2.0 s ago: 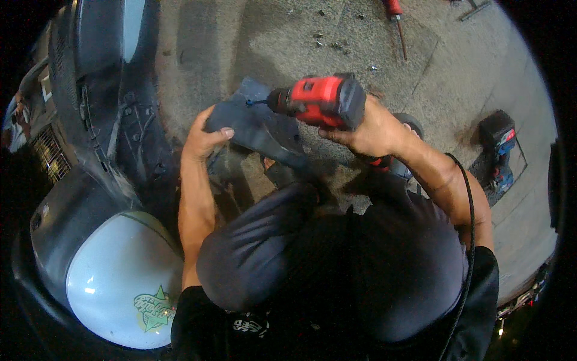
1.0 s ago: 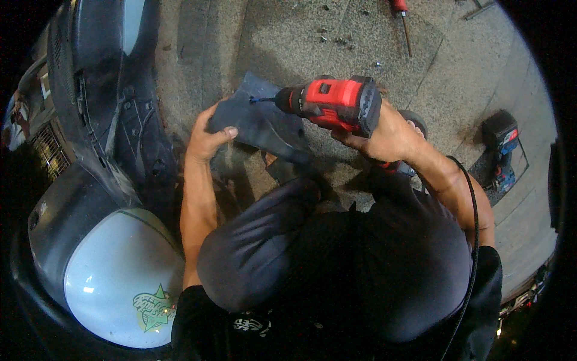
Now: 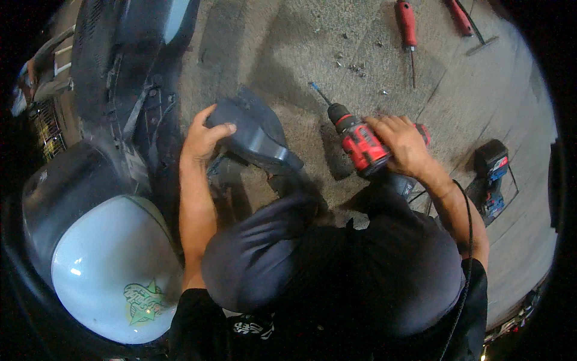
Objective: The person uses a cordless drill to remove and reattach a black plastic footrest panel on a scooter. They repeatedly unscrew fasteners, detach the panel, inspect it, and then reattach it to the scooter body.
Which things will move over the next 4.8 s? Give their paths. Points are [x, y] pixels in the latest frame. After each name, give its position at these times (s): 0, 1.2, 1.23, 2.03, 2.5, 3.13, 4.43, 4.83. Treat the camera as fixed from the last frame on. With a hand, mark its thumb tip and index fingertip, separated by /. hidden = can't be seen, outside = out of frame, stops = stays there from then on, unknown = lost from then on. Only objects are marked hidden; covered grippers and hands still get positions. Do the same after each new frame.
red and black cordless drill: [362, 146] [341, 147] stops
black plastic footrest panel: [252, 133] [159, 163] [159, 160] [151, 134] [151, 137] [147, 131] [154, 134] [155, 135]
left hand: [231, 127]/[226, 109] [187, 245]/[202, 221] [186, 240]/[202, 214] [164, 191]/[177, 165] [164, 191]/[177, 165] [159, 196]/[168, 169] [170, 194]/[184, 164] [170, 196]/[183, 166]
right hand: [381, 148]/[366, 120] [172, 32]/[171, 38] [175, 34]/[175, 40] [177, 45]/[190, 34] [169, 43]/[187, 36] [165, 47]/[183, 39] [156, 58]/[147, 42] [157, 64]/[145, 48]

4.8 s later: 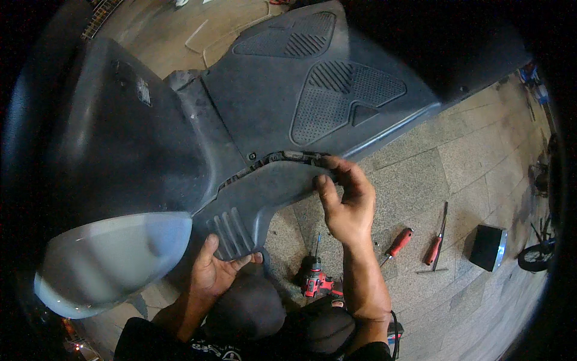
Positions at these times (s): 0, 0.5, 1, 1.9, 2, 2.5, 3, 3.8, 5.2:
red and black cordless drill: [314, 282] [314, 282] [314, 282] [314, 282] [314, 282] [314, 282] [314, 282] [327, 294] [312, 277]
black plastic footrest panel: [254, 199] [254, 198] [256, 191] [279, 210] stops
left hand: [206, 234]/[233, 224] [208, 234]/[231, 224] [211, 228]/[236, 221] [294, 176]/[293, 107] [293, 178]/[291, 108] [287, 177]/[293, 113] [294, 167]/[302, 106] [293, 233]/[298, 222] [295, 190]/[310, 195]
right hand: [320, 182]/[326, 162] [318, 185]/[323, 161] [317, 171]/[336, 150] [325, 165]/[369, 138] [360, 163]/[391, 156] [367, 135]/[402, 129] [336, 277]/[341, 256] [327, 301]/[342, 279] [289, 291]/[293, 279]

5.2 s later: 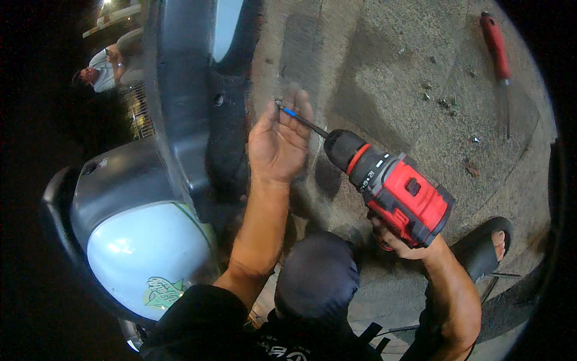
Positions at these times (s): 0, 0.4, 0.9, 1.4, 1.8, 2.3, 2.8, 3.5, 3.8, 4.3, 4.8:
red and black cordless drill: [401, 196] [403, 188] [358, 194] [342, 162] [343, 153] [342, 174] [346, 177] [355, 155] [358, 150] [340, 162] [370, 168]
small metal screw: [279, 103] [277, 104] [248, 101] [221, 100] [219, 104] [219, 103] [221, 101] [219, 102] [219, 101] [224, 102] [229, 103]
left hand: [264, 104]/[285, 91] [262, 105]/[284, 92] [237, 103]/[248, 95] [216, 104]/[218, 95] [216, 108]/[216, 95] [217, 111]/[217, 96] [218, 111]/[223, 96] [215, 113]/[225, 96] [217, 113]/[228, 97] [212, 116]/[223, 97] [222, 112]/[229, 99]
right hand: [374, 234]/[368, 214] [379, 224]/[373, 211] [345, 219]/[346, 184] [335, 197]/[328, 179] [334, 194]/[325, 169] [328, 220]/[326, 191] [326, 223]/[317, 190] [328, 194]/[321, 175] [335, 187]/[320, 162] [322, 212]/[314, 175] [343, 216]/[339, 193]

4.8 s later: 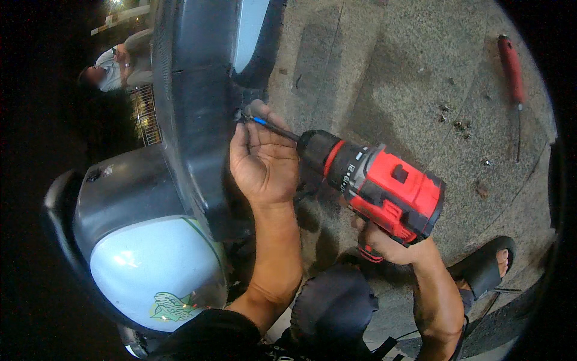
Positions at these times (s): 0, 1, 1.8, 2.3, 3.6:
red and black cordless drill: [388, 191] [407, 198] [406, 195] [403, 188] [392, 183]
small metal screw: [245, 116] [256, 113] [266, 118] [259, 119] [246, 114]
left hand: [237, 125]/[246, 111] [249, 120]/[254, 100] [249, 121]/[259, 110] [248, 124]/[253, 109] [243, 121]/[244, 107]
right hand: [357, 237]/[355, 213] [378, 236]/[376, 229] [379, 232]/[376, 222] [385, 223]/[366, 203] [373, 219]/[360, 201]

